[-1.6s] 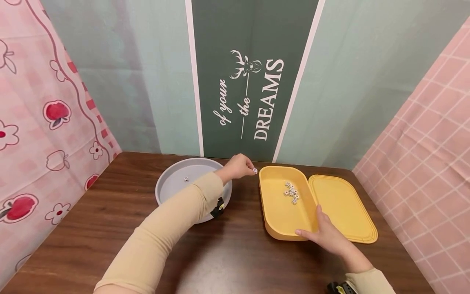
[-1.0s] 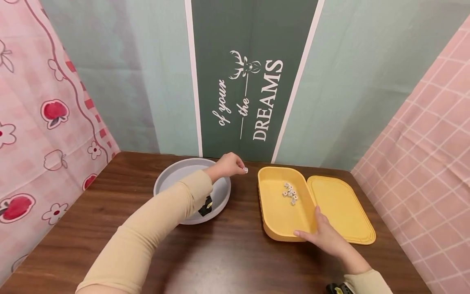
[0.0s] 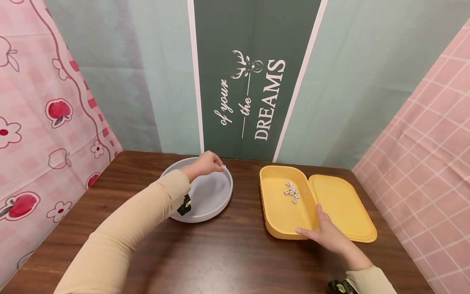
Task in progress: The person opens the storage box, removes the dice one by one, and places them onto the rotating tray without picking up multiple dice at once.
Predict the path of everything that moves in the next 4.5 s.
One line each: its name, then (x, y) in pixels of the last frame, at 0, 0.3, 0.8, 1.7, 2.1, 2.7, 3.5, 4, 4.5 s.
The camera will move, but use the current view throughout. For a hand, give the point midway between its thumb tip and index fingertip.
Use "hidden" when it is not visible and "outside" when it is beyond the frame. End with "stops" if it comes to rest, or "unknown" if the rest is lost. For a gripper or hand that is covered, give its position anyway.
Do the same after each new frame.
small white die: (223, 167) (218, 166) (209, 167) (193, 171) (193, 176) stops
left hand: (227, 171) (221, 171) (211, 171) (195, 173) (194, 177) (193, 180) (202, 169) (219, 168) (241, 170)

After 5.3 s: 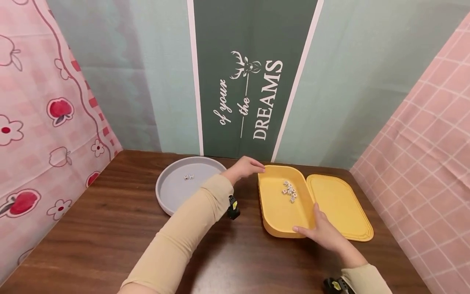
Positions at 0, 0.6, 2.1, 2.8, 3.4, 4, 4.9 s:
small white die: hidden hidden hidden hidden hidden (284, 191) (290, 176)
left hand: (270, 171) (283, 175) (297, 173) (296, 174) (290, 192) (289, 195) (295, 179)

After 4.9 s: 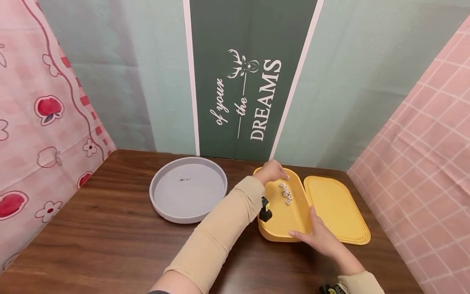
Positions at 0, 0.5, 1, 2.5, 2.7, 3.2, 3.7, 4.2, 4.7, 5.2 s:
small white die: (288, 177) (285, 177) (275, 175) (242, 172) (238, 171) (226, 171) (218, 170) (210, 168) (202, 169) (195, 170)
left hand: (292, 181) (290, 180) (279, 177) (247, 173) (243, 172) (232, 172) (223, 172) (215, 171) (206, 170) (199, 171)

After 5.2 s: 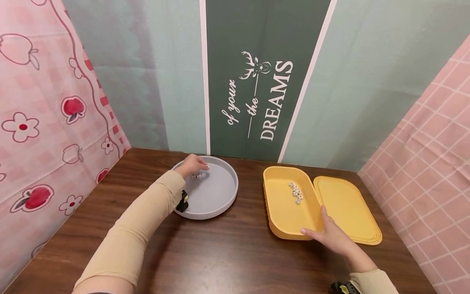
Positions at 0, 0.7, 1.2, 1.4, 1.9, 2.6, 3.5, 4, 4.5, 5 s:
left hand: (211, 169) (207, 176) (207, 172) (210, 167) (229, 164) (250, 167) (286, 173) (303, 176) (311, 178) (313, 179)

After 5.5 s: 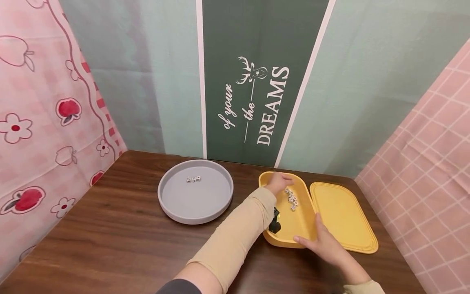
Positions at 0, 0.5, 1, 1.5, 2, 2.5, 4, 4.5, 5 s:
small white die: hidden hidden (286, 194) (293, 187) (291, 181) (282, 179) (250, 172) (232, 172) (214, 172)
left hand: (301, 182) (293, 190) (290, 197) (296, 190) (297, 185) (288, 183) (255, 175) (236, 174) (217, 175)

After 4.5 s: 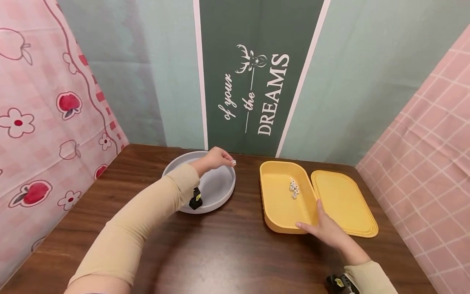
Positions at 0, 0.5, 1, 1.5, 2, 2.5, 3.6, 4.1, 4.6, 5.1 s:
small white die: (234, 163) (215, 164) (207, 166) (205, 170) stops
left hand: (237, 165) (219, 167) (210, 168) (209, 172) (208, 169) (222, 158) (270, 163) (288, 168) (300, 170) (303, 171)

